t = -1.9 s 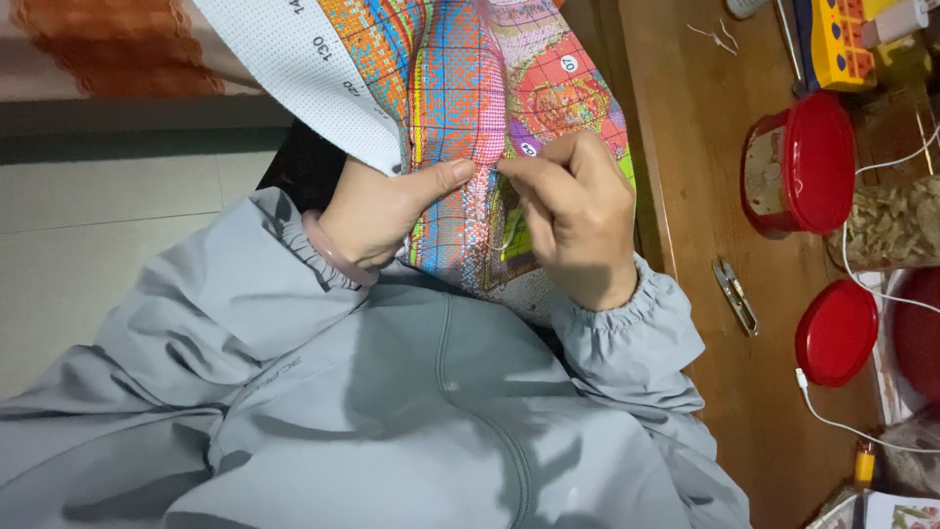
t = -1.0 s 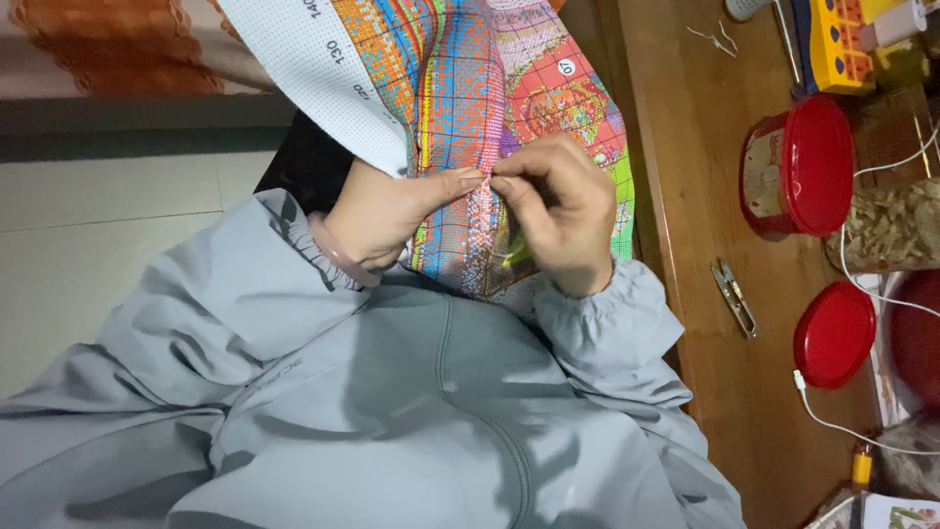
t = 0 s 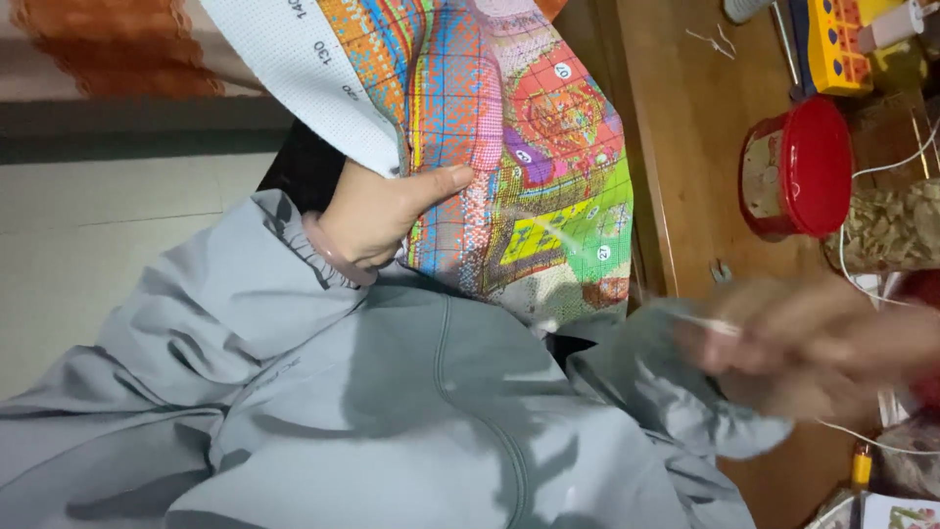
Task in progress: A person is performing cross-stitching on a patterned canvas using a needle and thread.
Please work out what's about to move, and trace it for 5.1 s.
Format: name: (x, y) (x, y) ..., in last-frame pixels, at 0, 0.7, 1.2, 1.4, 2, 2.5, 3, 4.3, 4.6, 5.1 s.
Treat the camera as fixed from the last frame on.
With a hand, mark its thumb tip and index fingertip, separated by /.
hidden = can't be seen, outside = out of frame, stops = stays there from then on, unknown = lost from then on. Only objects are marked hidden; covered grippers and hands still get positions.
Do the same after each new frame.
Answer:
needle with white thread: (646, 294) (494, 170) (494, 172) (496, 171) (500, 172) (498, 175) (499, 183) (481, 218) (640, 227) (622, 116)
left hand: (471, 168)/(445, 94) (482, 159)/(475, 138) (500, 149)/(472, 124) (494, 148)/(476, 123) (485, 149)/(479, 116) (487, 166)/(460, 116) (484, 174)/(460, 111) (482, 162)/(475, 149) (471, 178)/(459, 107) (473, 176)/(460, 101)
right hand: (813, 348)/(818, 332) (530, 174)/(501, 169) (523, 164)/(500, 169) (515, 158)/(501, 162) (516, 165)/(503, 166) (516, 158)/(500, 164) (510, 168)/(501, 174) (500, 224)/(500, 218) (750, 268)/(821, 259) (706, 114)/(710, 115)

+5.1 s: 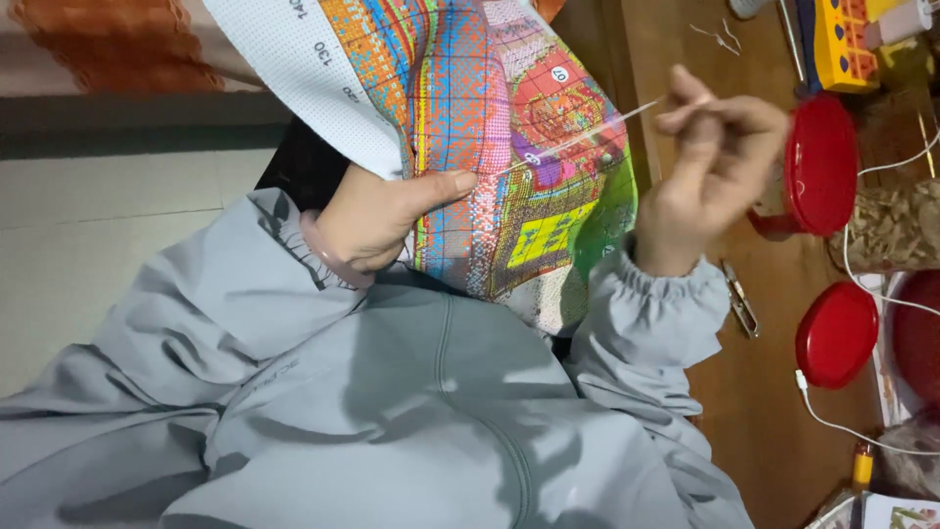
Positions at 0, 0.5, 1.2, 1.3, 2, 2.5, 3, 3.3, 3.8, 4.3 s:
needle with white thread: (624, 116) (500, 182) (498, 182) (497, 182) (501, 187) (488, 183) (587, 209) (692, 260) (532, 221) (494, 173)
left hand: (474, 177)/(462, 102) (481, 160)/(475, 128) (492, 170)/(474, 125) (487, 168)/(466, 130) (490, 169)/(476, 128) (484, 170)/(472, 141) (478, 176)/(463, 108) (477, 176)/(464, 113) (478, 173)/(470, 124) (477, 174)/(460, 118)
right hand: (709, 114)/(713, 115) (528, 184)/(506, 183) (532, 185)/(509, 183) (530, 180)/(507, 180) (522, 181)/(508, 180) (495, 187)/(487, 183) (691, 235)/(696, 230) (884, 417)/(878, 365) (563, 208)/(551, 217) (524, 185)/(505, 168)

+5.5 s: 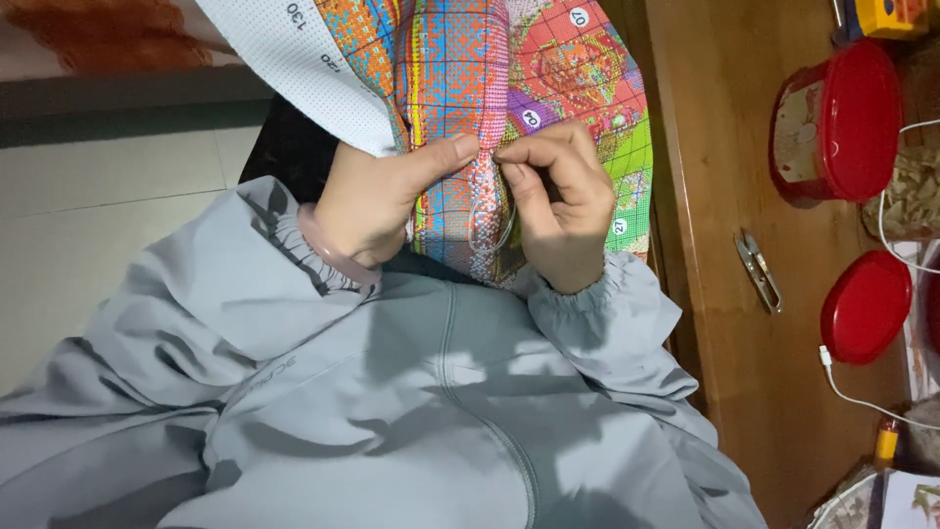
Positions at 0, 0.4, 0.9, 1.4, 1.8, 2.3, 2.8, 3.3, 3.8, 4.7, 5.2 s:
needle with white thread: (495, 156) (495, 154) (540, 135) (691, 97) (506, 178) (501, 159) (504, 163) (504, 164) (502, 165) (724, 170) (571, 167)
left hand: (478, 138)/(467, 79) (489, 148)/(476, 99) (485, 157)/(476, 102) (489, 159)/(486, 108) (485, 157)/(468, 109) (487, 157)/(472, 109) (487, 155)/(463, 89) (485, 151)/(471, 92) (493, 156)/(474, 85) (476, 151)/(464, 75) (483, 159)/(472, 92)
right hand: (511, 159)/(504, 152) (510, 150)/(505, 139) (633, 89)/(633, 87) (934, 96)/(889, 113) (531, 179)/(514, 176) (532, 167)/(510, 157) (528, 164)/(514, 160) (527, 153)/(511, 157) (512, 159)/(513, 158) outside/(939, 211) (636, 148)/(637, 149)

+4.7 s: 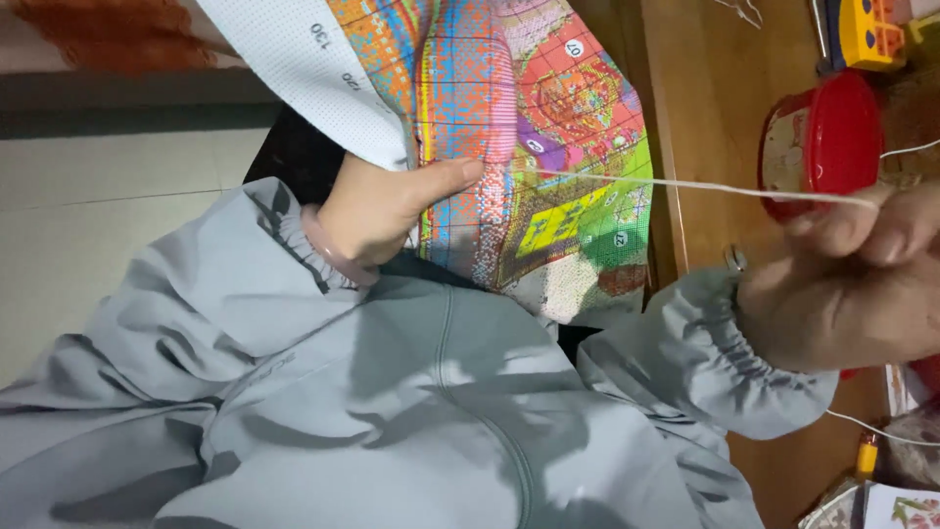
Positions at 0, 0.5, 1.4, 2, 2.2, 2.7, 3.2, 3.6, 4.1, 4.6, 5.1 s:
needle with white thread: (720, 187) (576, 180) (509, 167) (512, 171) (512, 176) (510, 177) (503, 200) (696, 234) (644, 379) (504, 162) (508, 163)
left hand: (483, 162)/(474, 89) (490, 170)/(481, 105) (496, 167)/(484, 95) (496, 166)/(479, 95) (493, 159)/(486, 107) (500, 147)/(495, 121) (499, 153)/(492, 129) (489, 163)/(484, 106) (490, 160)/(478, 94) stops
right hand: (930, 272)/(921, 231) (638, 164)/(638, 164) (547, 180)/(520, 162) (535, 167)/(519, 167) (532, 168)/(517, 170) (523, 173)/(517, 169) (514, 175)/(508, 194) (907, 339)/(865, 300) (850, 422)/(856, 425) (534, 170)/(518, 158) (532, 172)/(518, 158)

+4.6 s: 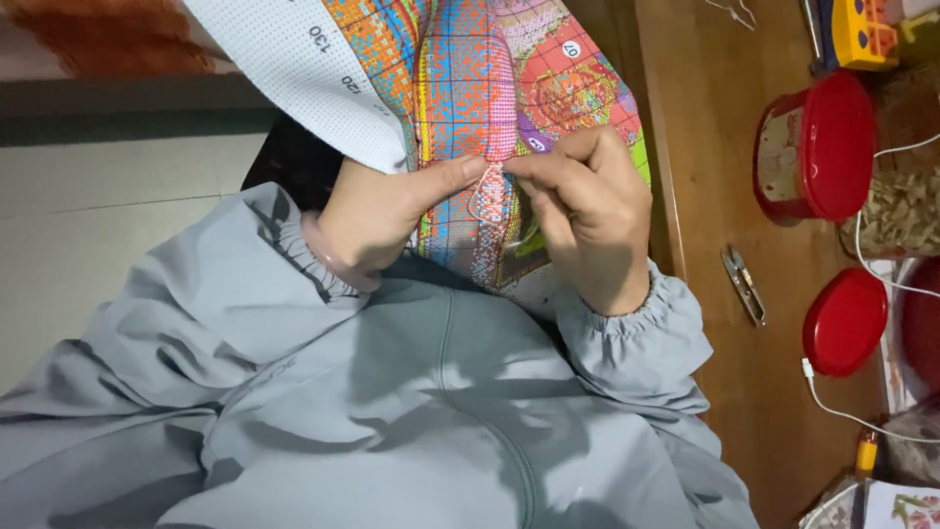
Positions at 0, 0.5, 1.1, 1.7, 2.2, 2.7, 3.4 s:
needle with white thread: (499, 166) (503, 166) (503, 171) (503, 175) (502, 179) (483, 184) (711, 135)
left hand: (486, 156)/(477, 97) (487, 162)/(473, 94) (487, 164)/(475, 104) (493, 146)/(487, 128) (490, 146)/(481, 120) (495, 164)/(475, 119) (486, 164)/(462, 87)
right hand: (529, 174)/(513, 162) (528, 175)/(514, 162) (525, 165)/(510, 162) (532, 169)/(510, 169) (524, 170)/(512, 169) (496, 170)/(488, 175) (853, 194)/(828, 203)

